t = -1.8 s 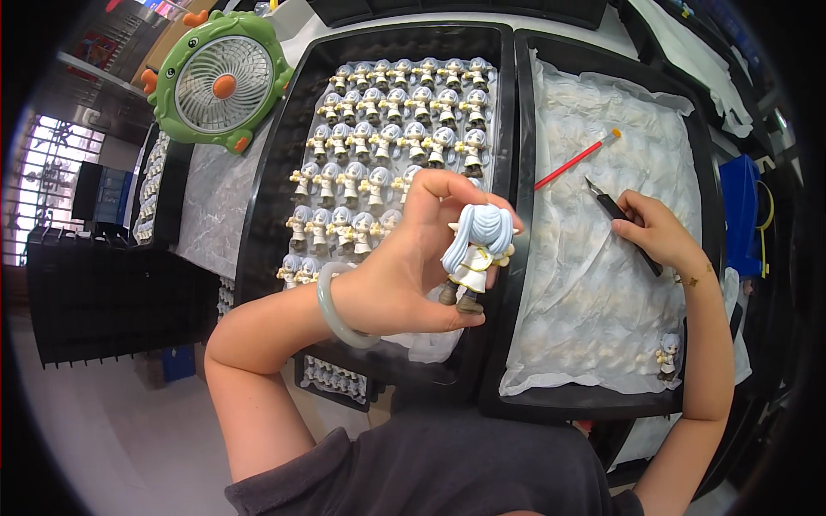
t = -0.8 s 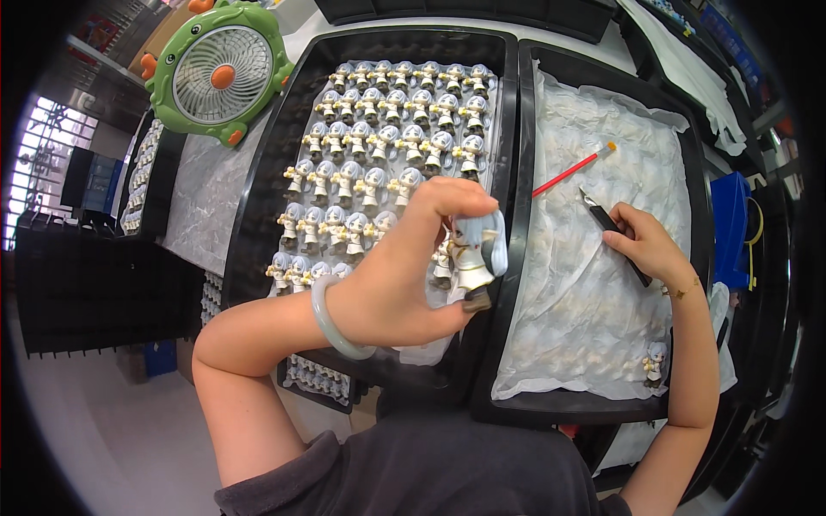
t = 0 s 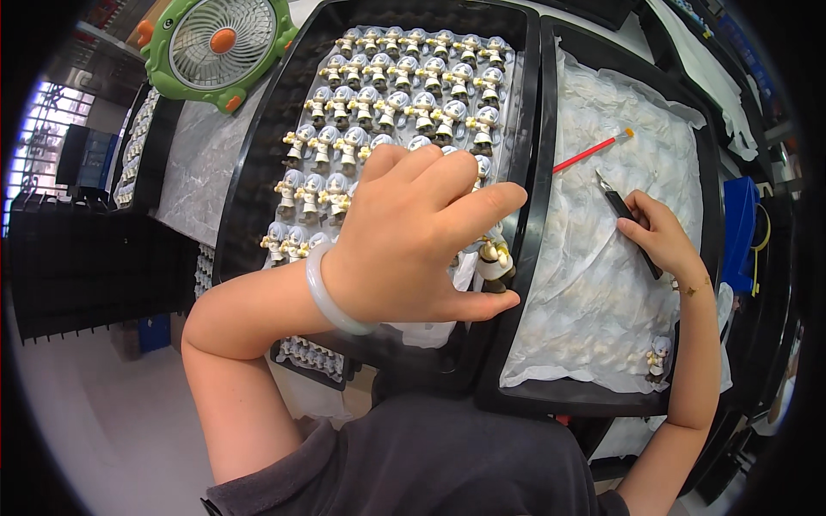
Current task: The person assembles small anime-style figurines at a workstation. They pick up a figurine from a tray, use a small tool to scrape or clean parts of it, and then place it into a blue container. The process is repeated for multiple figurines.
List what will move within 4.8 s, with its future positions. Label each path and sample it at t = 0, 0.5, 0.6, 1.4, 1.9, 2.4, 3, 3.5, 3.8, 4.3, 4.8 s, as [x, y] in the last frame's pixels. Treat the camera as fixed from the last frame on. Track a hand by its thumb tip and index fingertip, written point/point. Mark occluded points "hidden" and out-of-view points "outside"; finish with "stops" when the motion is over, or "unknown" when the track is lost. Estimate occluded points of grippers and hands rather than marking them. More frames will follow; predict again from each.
blue-haired anime figurine: [493, 255] [492, 253] [490, 253] [680, 293] [653, 444] hidden hidden hidden hidden hidden hidden
blue-haired anime figurine: [657, 361] [657, 361] [657, 361] [657, 361] [657, 361] [657, 361] [646, 327] [620, 266] [577, 246] [554, 257] [534, 247]
left hand: [490, 291]/[513, 200] [476, 283]/[519, 203] [475, 282]/[520, 202] [591, 312]/[711, 217] [546, 215]/[587, 192] [554, 214]/[576, 200] [651, 340]/[649, 316] [597, 240]/[603, 211] [527, 305]/[581, 176] [527, 298]/[569, 207] [525, 276]/[554, 193]
right hand: [620, 225]/[629, 221] [616, 225]/[626, 214] [617, 228]/[626, 214] [677, 369]/[673, 310] [656, 437]/[651, 437] [645, 431]/[649, 432] [704, 221]/[706, 208] [641, 186]/[644, 181] [643, 215]/[651, 217] stops

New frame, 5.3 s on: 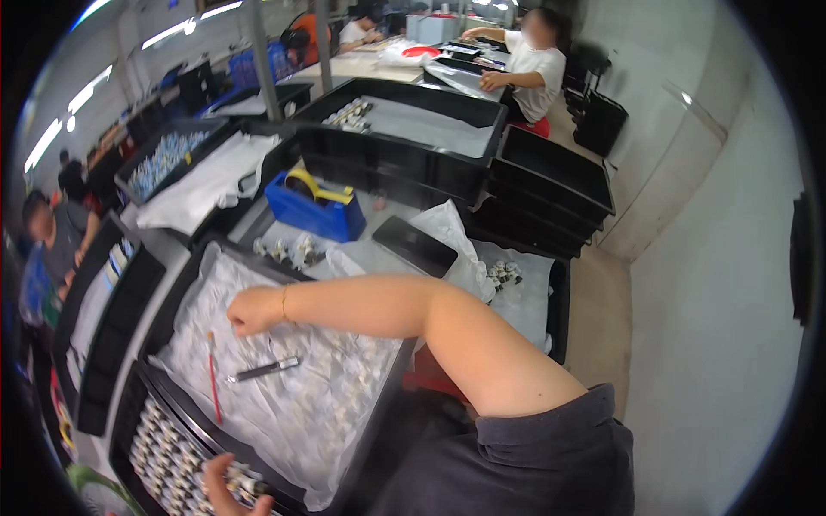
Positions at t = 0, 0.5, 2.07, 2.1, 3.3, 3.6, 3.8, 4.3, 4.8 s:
blue-haired anime figurine: [248, 489] [257, 485] [265, 486] stops
left hand: [269, 495]/[224, 461] [268, 488]/[246, 454] [288, 500]/[252, 458] [288, 500]/[253, 458] [293, 504]/[258, 461] stops

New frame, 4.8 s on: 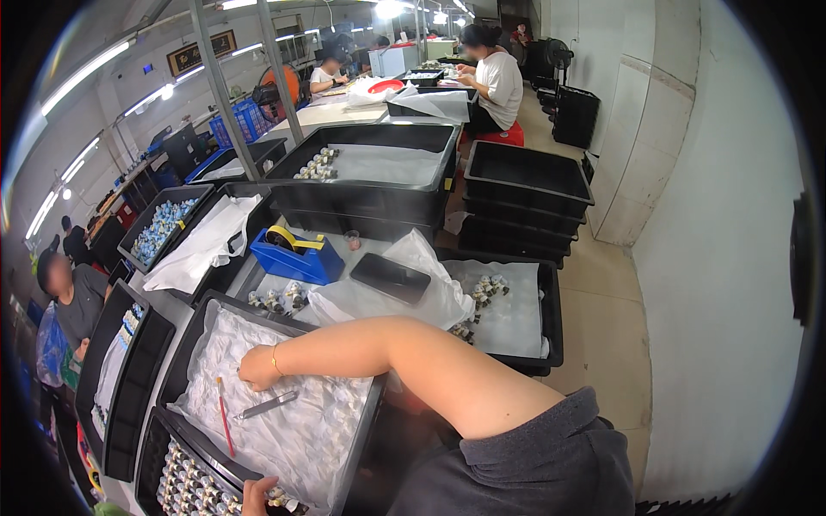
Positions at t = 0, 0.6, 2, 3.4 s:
blue-haired anime figurine: [280, 498] [281, 499] [285, 500] [298, 497]
right hand: [257, 388]/[255, 382] [258, 389]/[255, 382] [260, 387]/[259, 382] [231, 290]/[238, 289]

